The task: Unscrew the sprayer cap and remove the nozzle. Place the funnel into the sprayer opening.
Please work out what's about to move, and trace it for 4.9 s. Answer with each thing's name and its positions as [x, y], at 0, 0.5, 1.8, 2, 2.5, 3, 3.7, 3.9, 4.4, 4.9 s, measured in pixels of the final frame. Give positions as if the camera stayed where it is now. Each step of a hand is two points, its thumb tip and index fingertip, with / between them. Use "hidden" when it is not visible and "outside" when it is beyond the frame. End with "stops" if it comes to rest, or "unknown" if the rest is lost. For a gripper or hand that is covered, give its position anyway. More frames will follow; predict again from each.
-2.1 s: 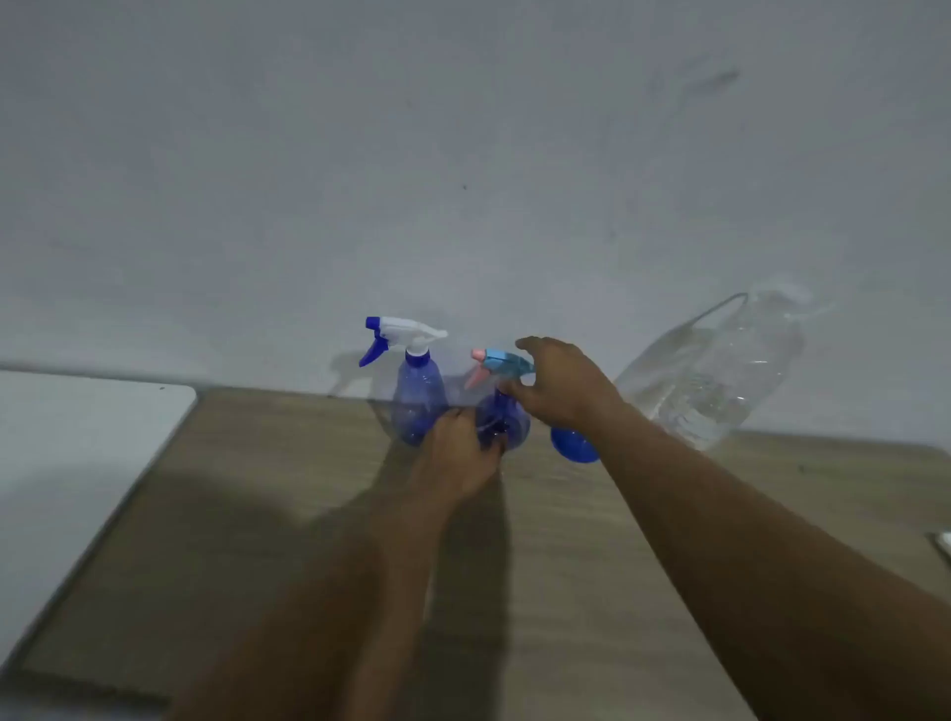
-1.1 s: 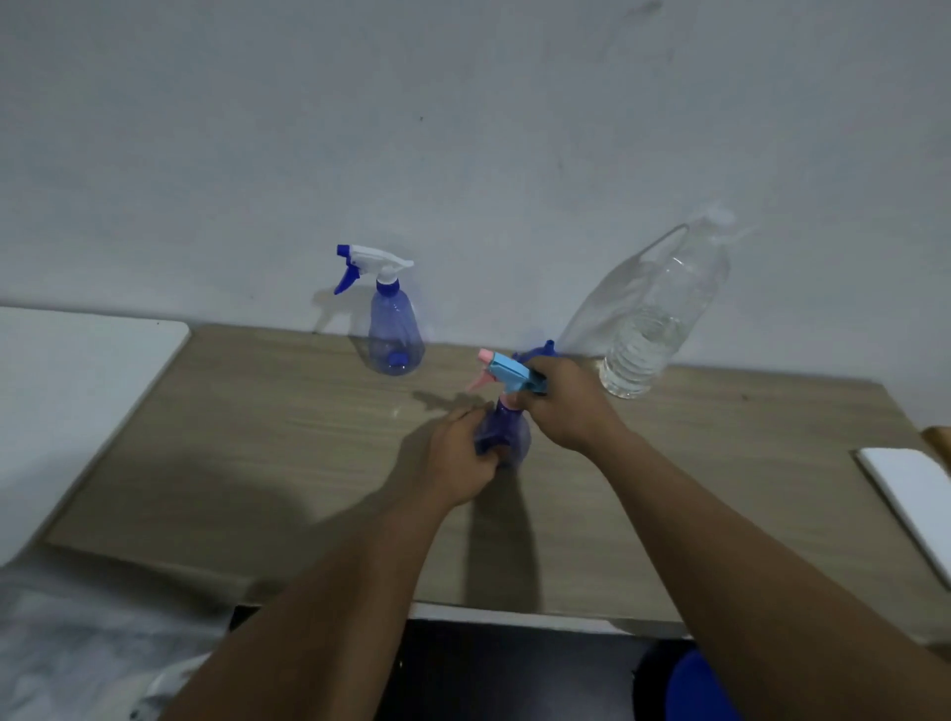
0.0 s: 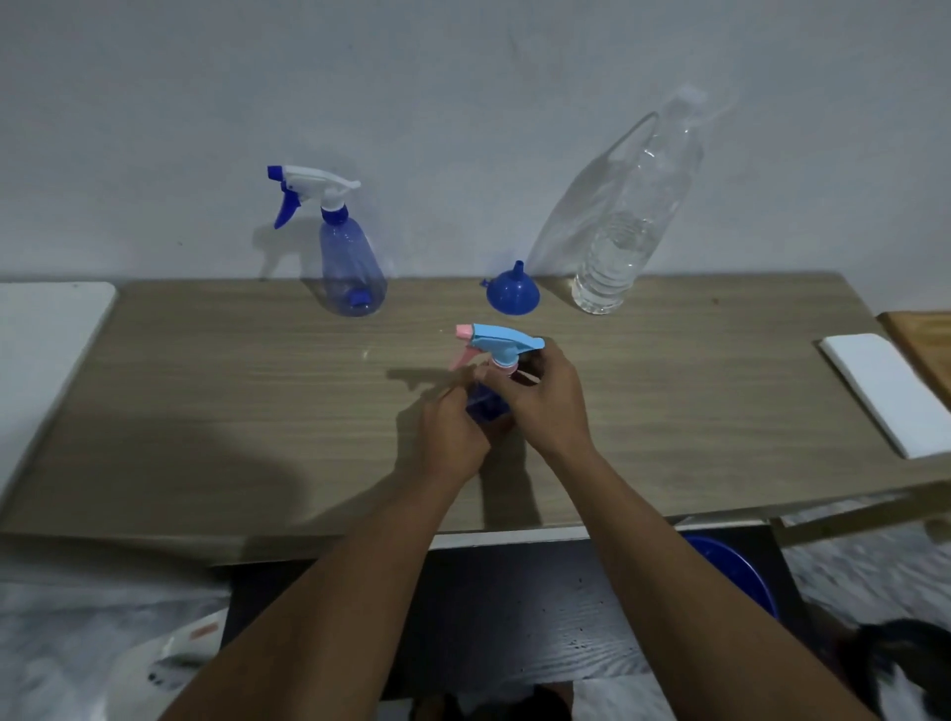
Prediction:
small round blue spray bottle body: [486, 401] [482, 399] [492, 399] [497, 396] [499, 388] stops
light blue and pink spray nozzle: [499, 342] [507, 351] [510, 348] [521, 315] [598, 197] [567, 357] [548, 372] stops
blue plastic funnel: [513, 291] [513, 291] [513, 291] [513, 291] [513, 291] [513, 291] [513, 291] [513, 291] [511, 287] [544, 270]
left hand: [507, 413]/[489, 385] [516, 417]/[488, 374] [500, 418]/[493, 380] [506, 421]/[492, 382] [509, 424]/[503, 384] [508, 415]/[496, 379] [512, 408]/[492, 362] [514, 407]/[493, 363] [508, 408]/[481, 365] [507, 414]/[492, 372]
right hand: [483, 368]/[501, 349] [493, 367]/[498, 351] [505, 358]/[515, 308] [512, 331]/[532, 285] [600, 226]/[625, 165] [572, 372]/[580, 350] [562, 340]/[572, 323] [532, 313]/[543, 291] [503, 308]/[523, 278] [528, 282]/[553, 235]

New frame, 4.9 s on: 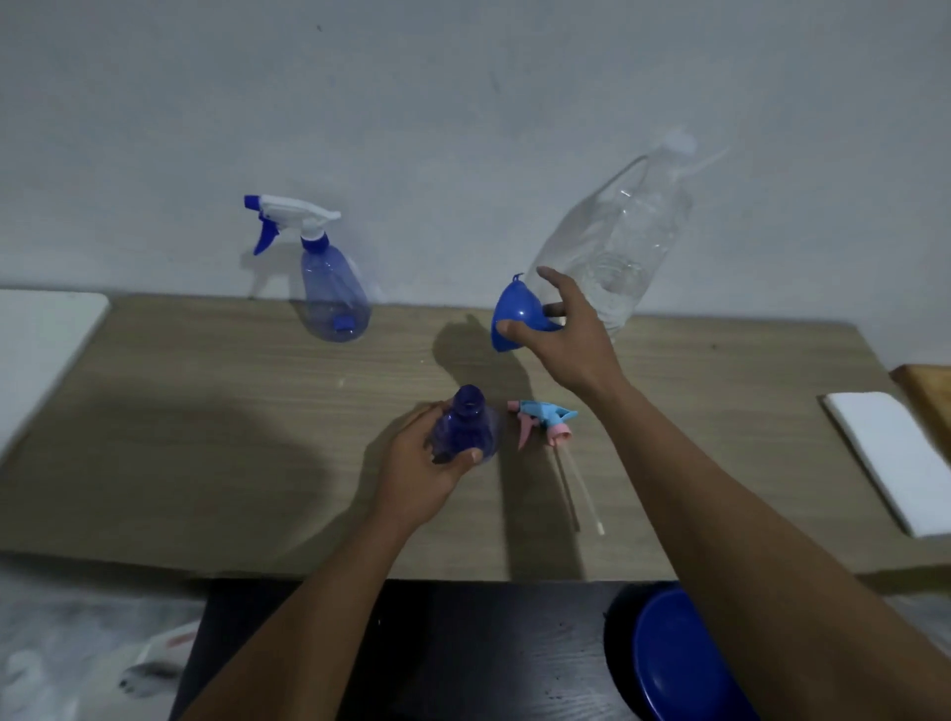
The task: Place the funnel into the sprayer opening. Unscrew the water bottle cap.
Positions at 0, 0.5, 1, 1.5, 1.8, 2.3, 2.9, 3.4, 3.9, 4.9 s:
blue plastic funnel: [519, 314] [485, 343] [468, 364] [468, 380] stops
large clear plastic water bottle: [636, 241] [636, 241] [636, 241] [636, 241] [636, 241] [636, 241] [636, 241] [640, 228] [690, 280] [684, 356]
small white bottle cap: [678, 143] [678, 143] [678, 143] [678, 143] [678, 143] [678, 143] [678, 143] [701, 156] [726, 172] [778, 257]
left hand: [474, 458]/[462, 413] [485, 457]/[462, 414] [479, 455]/[461, 413] [478, 456]/[464, 411] [478, 454]/[463, 409] [473, 455]/[457, 408] [597, 450]/[581, 435] [658, 305]/[596, 248] [696, 323]/[647, 284] [729, 403]/[661, 337]
right hand: [500, 325]/[532, 276] [477, 372]/[521, 305] [461, 412]/[498, 343] [445, 417]/[498, 340] [443, 419]/[500, 340] [435, 417]/[499, 337] [627, 303]/[658, 244] [644, 214]/[681, 129] [700, 234]/[723, 158] [745, 265]/[752, 255]

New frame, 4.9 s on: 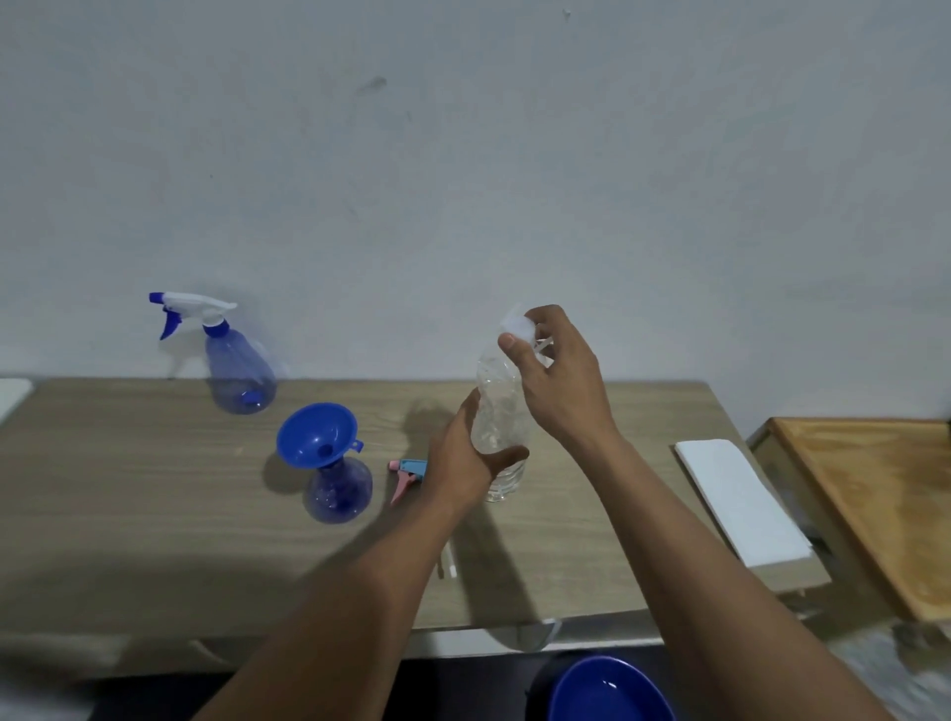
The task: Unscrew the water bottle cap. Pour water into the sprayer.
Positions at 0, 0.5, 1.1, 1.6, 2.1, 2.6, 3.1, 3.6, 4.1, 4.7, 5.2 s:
light blue and pink spray nozzle: [410, 471] [410, 471] [410, 471] [410, 471] [410, 471] [410, 471] [410, 471] [410, 471] [410, 471] [409, 479] [398, 487]
small white bottle cap: [517, 327] [510, 323] [509, 317] [509, 319] [512, 317] [566, 335] [525, 517] [523, 521] [520, 524] hidden hidden
left hand: [538, 446]/[496, 395] [532, 445]/[489, 388] [528, 446]/[490, 388] [528, 446]/[491, 388] [529, 442]/[488, 378] [525, 445]/[492, 377] [523, 446]/[486, 376] [523, 446]/[486, 381] [523, 444]/[485, 384] [393, 510]/[381, 510] [338, 507]/[296, 453]
right hand: [507, 334]/[519, 327] [505, 327]/[516, 320] [498, 320]/[511, 315] [498, 325]/[502, 299] [507, 324]/[509, 300] [556, 344]/[561, 315] [519, 522]/[524, 500] [521, 528]/[519, 510] [518, 530]/[522, 515] [451, 470]/[459, 448] [274, 454]/[320, 376]

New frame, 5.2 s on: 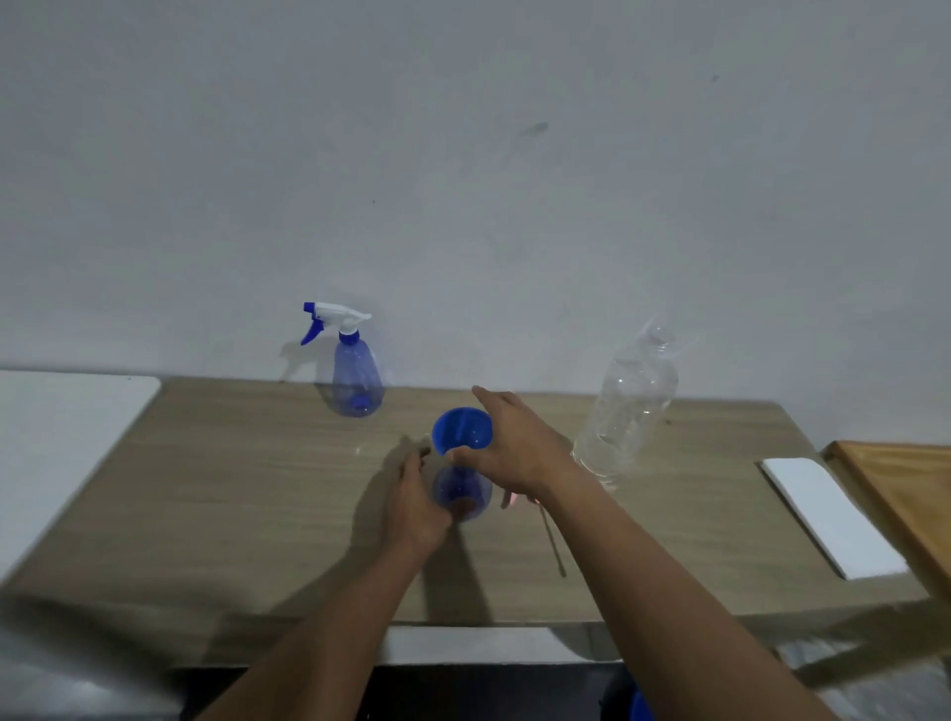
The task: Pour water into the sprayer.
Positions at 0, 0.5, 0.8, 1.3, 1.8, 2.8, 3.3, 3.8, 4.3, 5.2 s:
large clear plastic water bottle: [627, 404] [627, 404] [627, 404] [627, 404] [627, 404] [627, 404] [627, 407] [613, 392] [604, 410] [605, 427]
left hand: [478, 504]/[430, 453] [473, 504]/[461, 476] [473, 498]/[462, 470] [468, 497]/[464, 471] [469, 493]/[462, 469] [482, 493]/[440, 433] [499, 448]/[455, 404] [494, 453]/[461, 407] stops
right hand: [451, 450]/[476, 383] [447, 450]/[471, 401] [447, 452]/[477, 407] [448, 453]/[470, 408] [450, 456]/[469, 419] [476, 421]/[497, 386] [598, 413]/[699, 380] [598, 408]/[665, 350] [608, 420]/[581, 350] [604, 431]/[546, 363]

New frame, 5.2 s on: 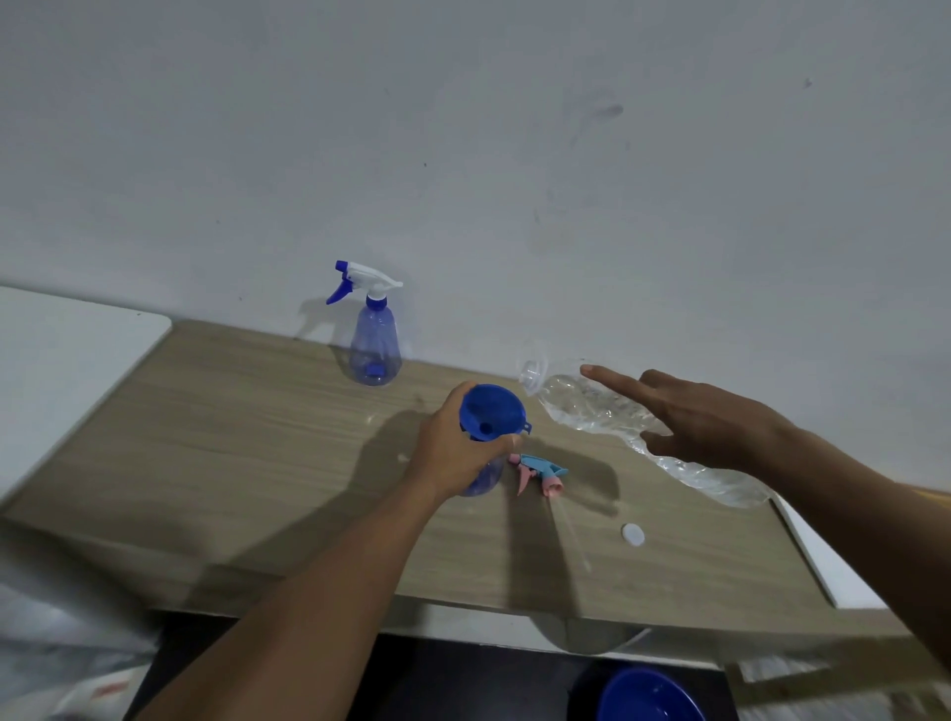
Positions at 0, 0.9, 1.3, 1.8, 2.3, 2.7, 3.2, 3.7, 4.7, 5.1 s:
large clear plastic water bottle: [642, 431] [645, 425] [650, 427] [639, 436] [648, 395] [645, 403] [653, 414] [662, 398] stops
left hand: [518, 438]/[495, 394] [519, 440]/[499, 395] [518, 438]/[497, 397] [516, 441]/[498, 399] [522, 440]/[493, 391] [519, 439]/[496, 394] [521, 441]/[496, 395] [526, 458]/[485, 383] [482, 469]/[480, 445] [482, 468]/[480, 443]
right hand: [636, 434]/[593, 359] [650, 436]/[595, 367] [649, 437]/[597, 366] [632, 440]/[596, 361] [627, 412]/[679, 324] [619, 417]/[692, 361] [623, 433]/[710, 385] [589, 397]/[646, 349] [482, 445]/[492, 375] [479, 448]/[490, 374]

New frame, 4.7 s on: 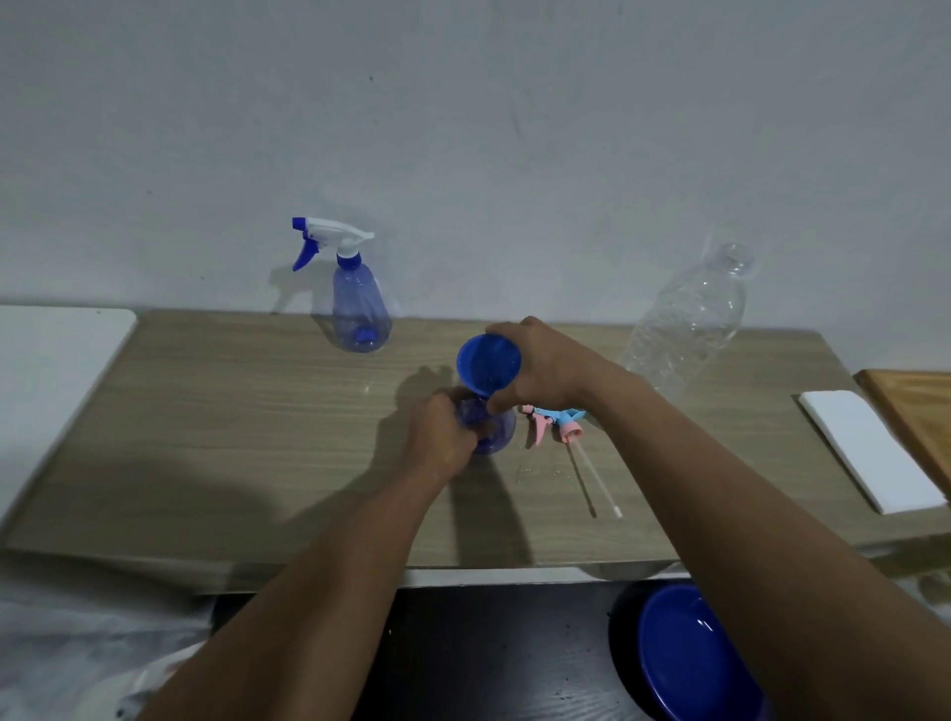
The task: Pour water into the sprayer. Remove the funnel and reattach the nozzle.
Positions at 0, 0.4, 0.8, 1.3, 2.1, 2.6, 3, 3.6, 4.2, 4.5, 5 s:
light blue and pink spray nozzle: [556, 419] [556, 419] [556, 419] [556, 419] [556, 419] [556, 419] [542, 413] [572, 331] [510, 294] [492, 355] [476, 368]
blue plastic funnel: [487, 364] [487, 364] [487, 364] [497, 361] [527, 332] [513, 359] stops
right hand: [488, 405]/[490, 324] [486, 409]/[488, 323] [487, 408]/[488, 324] [499, 400]/[473, 333] [506, 355]/[525, 319] [508, 382]/[524, 354] [537, 414]/[545, 408] [568, 345]/[570, 319] [507, 308]/[510, 277] [486, 370]/[488, 342] [483, 393]/[467, 346]

